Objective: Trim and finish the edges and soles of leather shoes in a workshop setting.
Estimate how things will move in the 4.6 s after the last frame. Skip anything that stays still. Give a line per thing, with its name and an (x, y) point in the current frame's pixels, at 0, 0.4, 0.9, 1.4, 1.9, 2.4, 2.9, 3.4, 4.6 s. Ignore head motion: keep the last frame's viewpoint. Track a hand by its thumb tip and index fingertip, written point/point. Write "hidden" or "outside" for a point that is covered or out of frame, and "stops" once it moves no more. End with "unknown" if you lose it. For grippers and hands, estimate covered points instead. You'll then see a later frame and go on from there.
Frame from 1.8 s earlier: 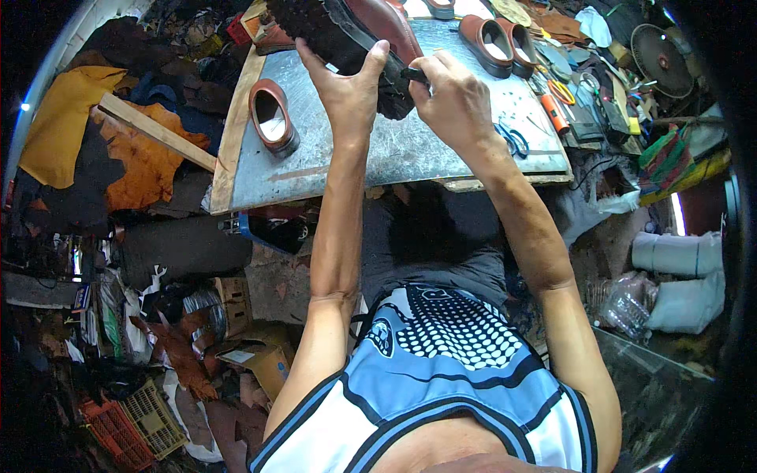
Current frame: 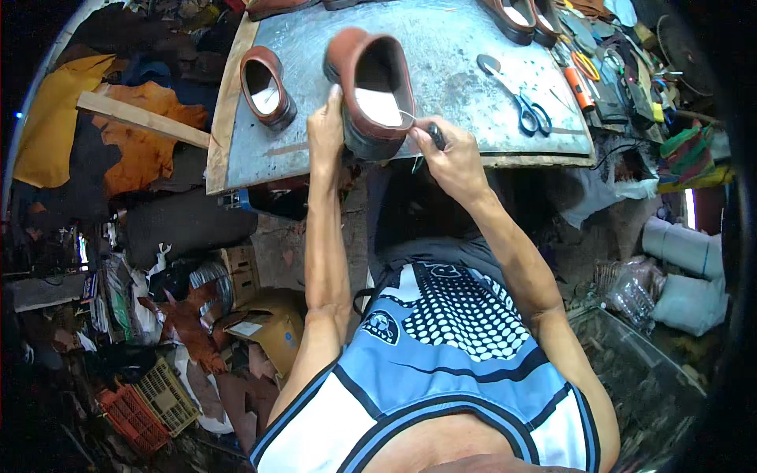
brown leather clog with black sole: (371, 92) (356, 108) (356, 108) (354, 114) (367, 120) (364, 123) (377, 116) (368, 121) (359, 101)
small black lighter: (433, 138) (449, 140) (446, 105) (467, 112) (481, 116) (481, 116) hidden hidden (466, 115)
blue-handled scissors: (523, 104) (523, 104) (523, 104) (523, 104) (542, 108) (431, 175) (411, 154) (406, 148) (522, 100)
left hand: (326, 91)/(343, 97) (338, 151)/(315, 126) (373, 159)/(343, 121) (363, 126)/(360, 120) (359, 139)/(347, 121) (383, 109)/(375, 102) (377, 100)/(373, 94) (387, 96)/(377, 86) (388, 102)/(358, 105)
right hand: (409, 139)/(410, 112) (428, 119)/(412, 131) (416, 98)/(411, 110) (469, 108)/(478, 93) (538, 116)/(538, 96) (438, 203)/(441, 172) (410, 169)/(445, 166) (411, 169)/(428, 159) (470, 131)/(472, 111)

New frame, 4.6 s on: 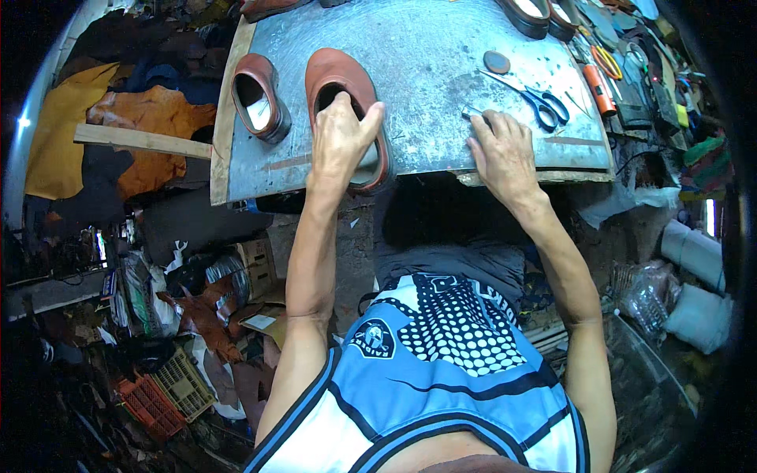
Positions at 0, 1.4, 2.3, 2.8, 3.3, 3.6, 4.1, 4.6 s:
brown leather clog with black sole: (345, 112) (339, 115) (340, 97) (240, 26) (195, 10) (193, 17) (184, 18) (187, 13)
small black lighter: (475, 116) (496, 115) (475, 90) (408, 15) outside outside outside outside
orange cylindrical tube: (598, 90) (643, 119) (649, 159) stops
left hand: (381, 110)/(349, 113) (281, 169)/(271, 155) (299, 86)/(317, 77) (179, 23)/(204, 6) (153, 28)/(175, 5) (159, 34)/(178, 12) (162, 43)/(163, 22) (169, 43)/(167, 20)
right hand: (476, 138)/(479, 116) (645, 95)/(638, 86) (477, 103)/(480, 91) outside outside outside unknown

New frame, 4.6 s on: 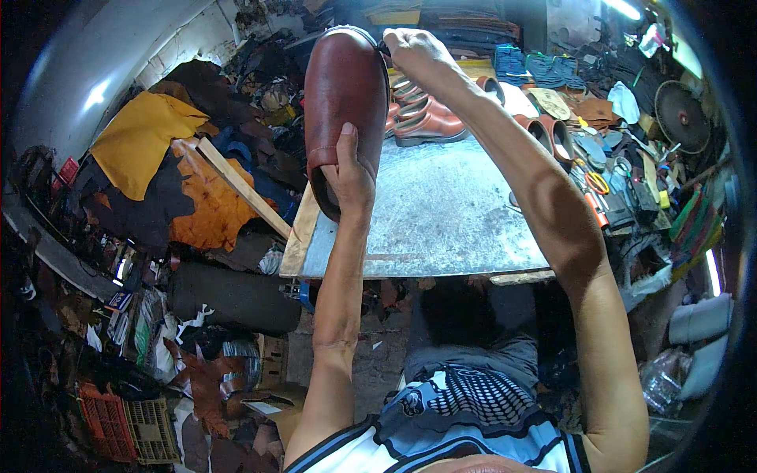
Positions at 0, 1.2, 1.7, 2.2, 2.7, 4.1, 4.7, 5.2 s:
brown leather clog with black sole: (345, 112) (346, 117) (346, 119) (349, 124) (351, 128) (360, 130) (369, 160) (377, 170)
small black lighter: (384, 48) (396, 43) (394, 45) (396, 51) (399, 56) hidden (445, 152) (427, 148)
left hand: (345, 125)/(333, 109) (350, 132)/(336, 123) (353, 137)/(335, 122) (354, 142)/(336, 127) (354, 147)/(337, 131) (364, 155)/(345, 136) (326, 168)/(342, 151) (327, 159)/(346, 146)
right hand: (389, 43)/(386, 47) (394, 25)/(397, 42) (394, 30)/(398, 48) (380, 37)/(386, 40) (401, 39)/(400, 55) (400, 40)/(405, 49) (439, 127)/(429, 145) (427, 133)/(423, 146)

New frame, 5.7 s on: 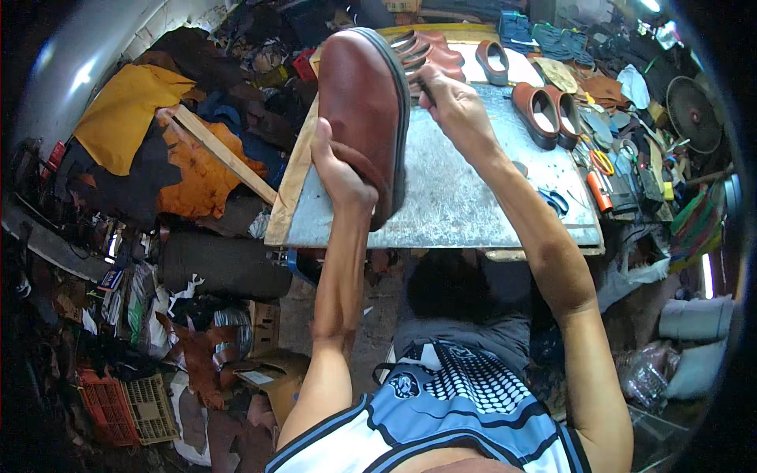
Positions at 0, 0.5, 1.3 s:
brown leather clog with black sole: (363, 121) (341, 135) (341, 129)
small black lighter: (426, 90) (415, 79) (413, 86)
left hand: (316, 123)/(338, 105) (327, 166)/(310, 144) (320, 164)/(304, 139)

